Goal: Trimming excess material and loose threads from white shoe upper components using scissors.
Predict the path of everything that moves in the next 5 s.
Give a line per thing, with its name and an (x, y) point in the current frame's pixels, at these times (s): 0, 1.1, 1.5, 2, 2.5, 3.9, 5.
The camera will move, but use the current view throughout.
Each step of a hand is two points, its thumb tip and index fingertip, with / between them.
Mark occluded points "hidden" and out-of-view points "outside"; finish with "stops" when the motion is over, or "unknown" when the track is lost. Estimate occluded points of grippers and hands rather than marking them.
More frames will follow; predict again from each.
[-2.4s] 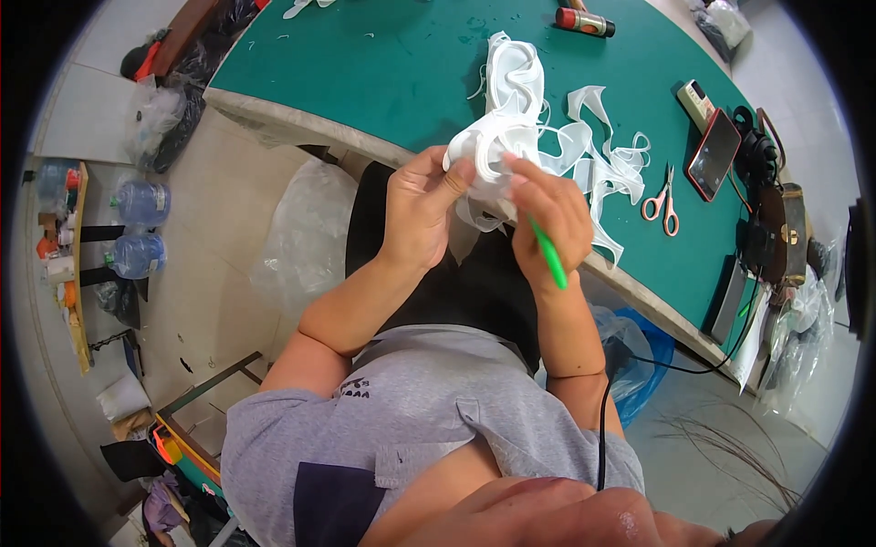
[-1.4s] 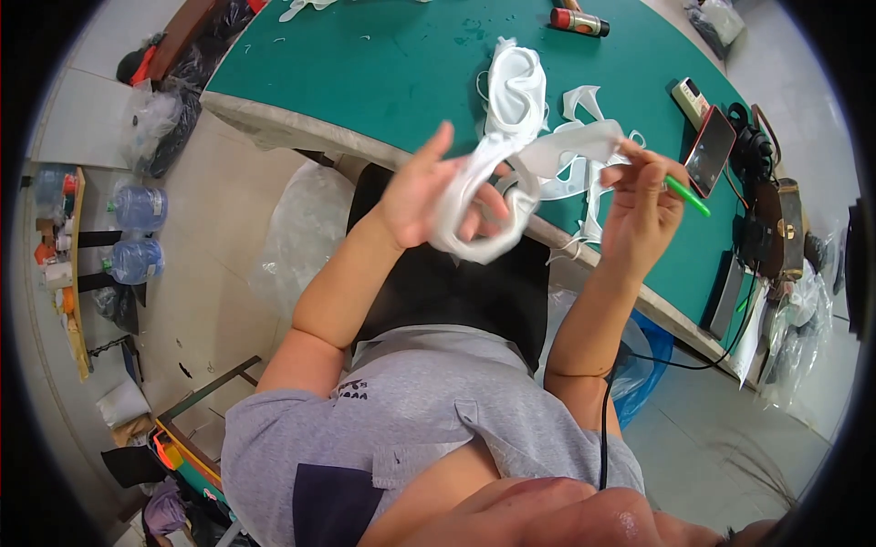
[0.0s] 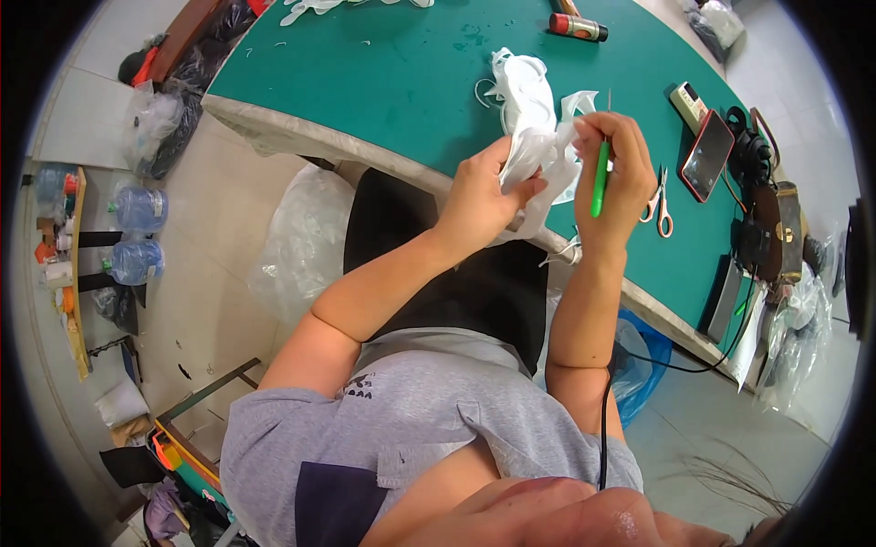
white fabric shoe upper bundle: (534, 167) (539, 187) (546, 193) (545, 184) (543, 193) stops
stack of white fabric cutouts: (523, 88) (523, 88) (543, 88) (545, 85) (549, 90) (579, 96) (577, 100)
green-handled awl: (601, 171) (688, 236) (667, 220) (604, 264) (604, 256) (608, 264) (631, 258)
pink-handled scissors: (660, 205) (660, 205) (664, 205) (580, 244) (587, 238) (586, 240) (627, 227)
left hand: (544, 184)/(539, 160) (554, 167)/(553, 149) (562, 160)/(562, 145) (562, 150)/(572, 135) (567, 174)/(569, 155) (563, 173)/(581, 144) (560, 172)/(570, 156)
right hand: (587, 128)/(591, 125) (688, 213)/(695, 208) (659, 219)/(668, 218) (570, 264)/(555, 252) (575, 251)/(558, 245) (582, 260)/(560, 256) (600, 242)/(611, 222)

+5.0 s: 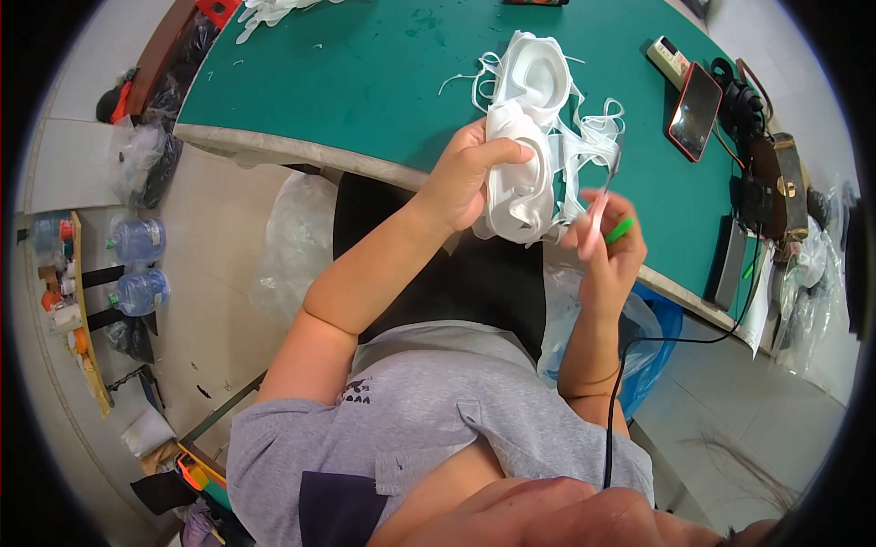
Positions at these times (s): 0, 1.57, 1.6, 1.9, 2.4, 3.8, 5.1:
green-handled awl: (619, 230) (605, 221) (607, 224) (587, 219) (588, 212) (602, 126) (588, 208)
pink-handled scissors: (602, 200) (575, 208) (577, 208) (557, 203) (553, 196) (596, 117) (557, 195)
left hand: (527, 148)/(539, 129) (517, 132)/(528, 112) (517, 132)/(527, 111) (519, 135)/(530, 116) (517, 134)/(530, 116) (531, 131)/(526, 112) (516, 122)/(529, 102)
right hand: (583, 217)/(592, 193) (566, 228)/(546, 233) (566, 230)/(546, 233) (548, 222)/(534, 225) (543, 216)/(531, 217) (550, 127)/(570, 107) (557, 203)/(528, 225)

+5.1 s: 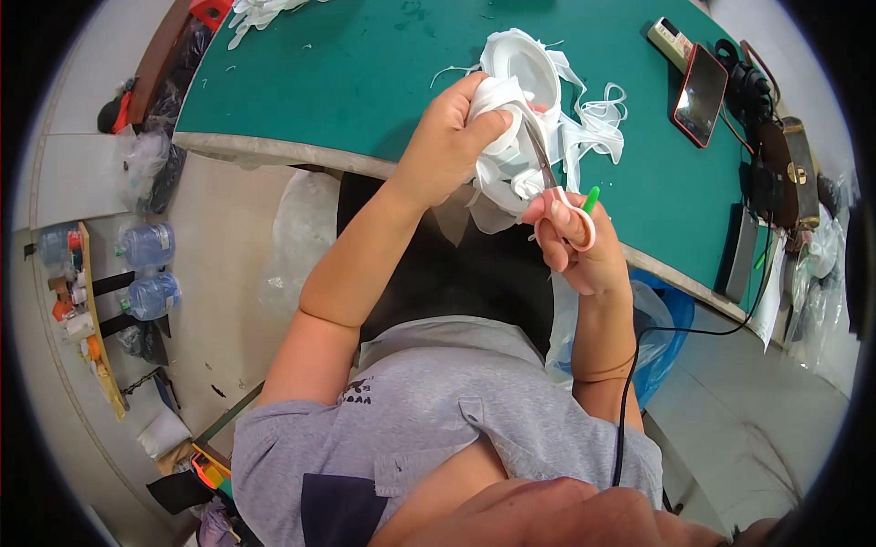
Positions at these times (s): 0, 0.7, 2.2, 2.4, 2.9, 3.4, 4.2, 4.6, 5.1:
white fabric shoe upper bundle: (509, 148) (503, 151) (482, 155) (492, 168) (482, 163) (477, 177) (486, 186) (489, 184) (494, 163)
green-handled awl: (590, 201) (591, 193) (673, 173) (640, 161) (528, 166) (617, 112) (604, 142) (597, 141) (651, 197)
pink-handled scissors: (556, 189) (556, 183) (660, 168) (638, 151) stops
left hand: (510, 113)/(524, 91) (508, 115)/(527, 96) (484, 131)/(467, 104) (490, 143)/(498, 135) (471, 108)/(501, 116) (433, 119)/(463, 150) (459, 130)/(494, 148) (468, 135)/(503, 136) (449, 120)/(485, 124)
right hand: (556, 197)/(528, 219) (555, 191)/(530, 215) (646, 171)/(663, 166) (608, 156)/(627, 140) (525, 175)/(515, 140) (581, 106)/(577, 93) (566, 127)/(555, 137) (550, 130)/(540, 132) (629, 128)/(631, 112)

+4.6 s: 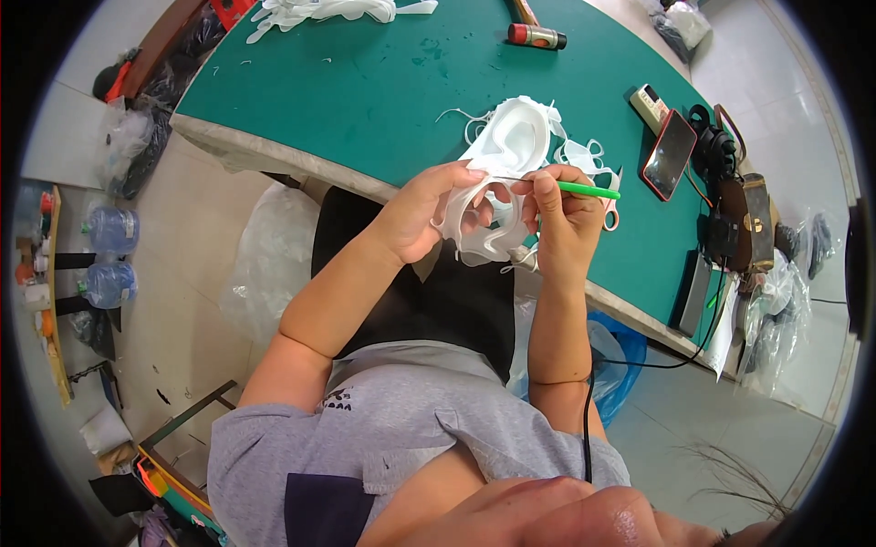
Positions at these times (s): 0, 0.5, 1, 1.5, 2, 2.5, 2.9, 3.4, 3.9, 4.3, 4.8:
white fabric shoe upper bundle: (486, 216) (492, 198) (476, 169) (464, 153) (471, 142) (493, 159) (492, 195) (477, 222) (465, 235) (466, 242) (487, 229)
green-handled awl: (582, 189) (622, 237) (742, 290) (740, 341) (680, 196) (569, 244) (629, 221) (597, 223) (572, 253) (529, 261) (541, 206)
left hand: (476, 171)/(501, 176) (459, 155)/(489, 164) (407, 123)/(422, 159) (397, 121)/(399, 148) (458, 167)/(453, 91) (498, 183)/(464, 98) (455, 162)/(489, 159) (469, 192)/(487, 188) (446, 183)/(478, 203) (452, 184)/(490, 212) (492, 234)/(499, 226)
right hand: (545, 175)/(535, 176) (610, 180)/(612, 168) (755, 250)/(744, 242) (765, 316)/(760, 293) (657, 175)/(649, 173) (561, 178)/(574, 179) (611, 175)/(610, 149) (563, 196)/(542, 192) (531, 215)/(517, 203) (496, 221)/(491, 210) (518, 160)/(513, 150)

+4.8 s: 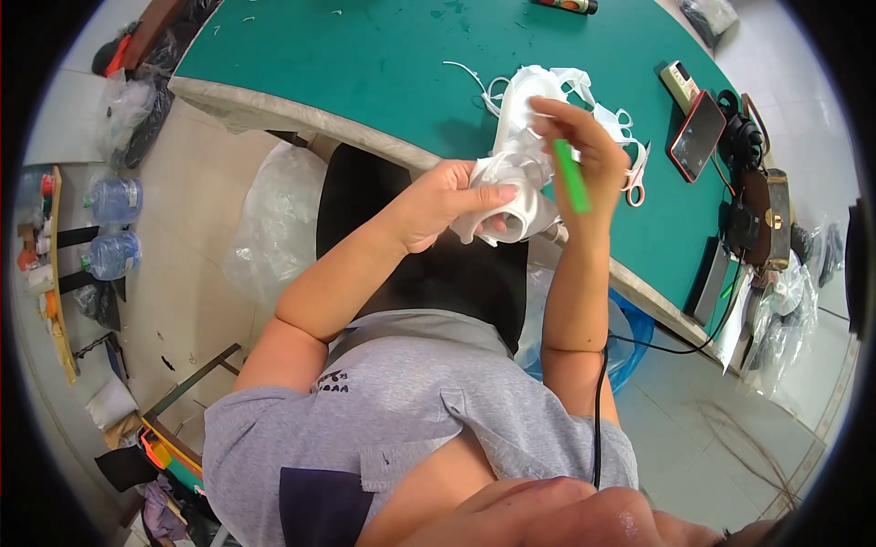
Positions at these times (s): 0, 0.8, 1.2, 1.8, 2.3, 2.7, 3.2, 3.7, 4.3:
green-handled awl: (569, 174) (587, 252) (579, 250) (573, 237) (603, 240) (587, 252) (573, 256) (599, 250) (574, 243)
left hand: (515, 200)/(522, 192) (516, 170)/(521, 161) (518, 172)/(522, 160) (513, 167)/(510, 161) (517, 164)/(526, 169) (528, 192)/(530, 176) (526, 197)/(514, 175) stops
right hand: (547, 123)/(542, 111) (544, 196)/(555, 189) (534, 199)/(544, 190) (531, 195)/(538, 182) (560, 201)/(561, 187) (550, 206)/(558, 204) (545, 209)/(552, 201) (555, 201)/(564, 195) (545, 201)/(554, 194)

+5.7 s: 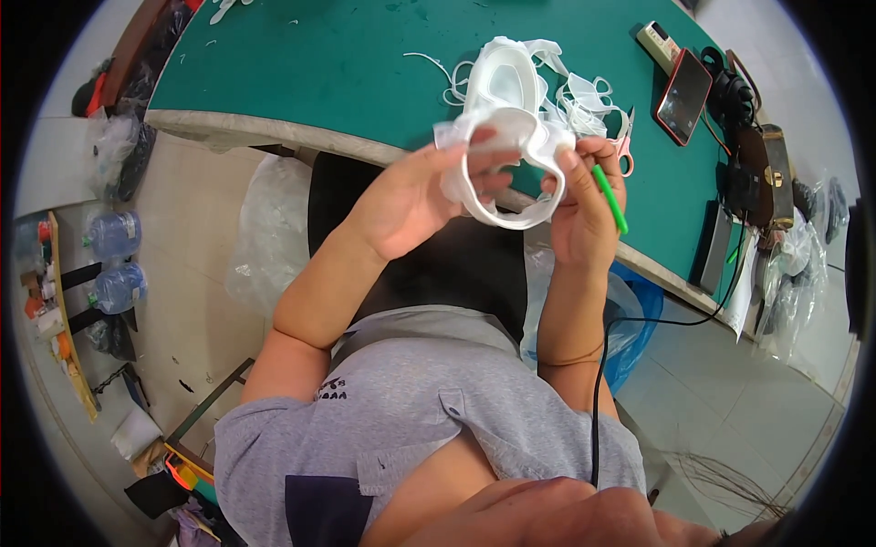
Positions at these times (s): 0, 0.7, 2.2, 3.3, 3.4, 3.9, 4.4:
white fabric shoe upper bundle: (506, 164) (468, 148) (462, 158) (514, 139) (503, 144) (490, 144) (430, 101)
green-handled awl: (609, 196) (588, 200) (579, 190) (662, 199) (646, 190) (620, 180) (613, 171)
left hand: (446, 131)/(490, 125) (480, 167)/(460, 136) (477, 164)/(468, 126) (380, 84)/(411, 87) (393, 85)/(427, 95) (485, 162)/(479, 125) (331, 83)/(337, 44)
right hand: (570, 153)/(582, 140) (568, 154)/(547, 139) (525, 144)/(529, 138) (637, 148)/(645, 162) (623, 142)/(631, 156) (564, 125)/(589, 134) (559, 119)/(591, 134)

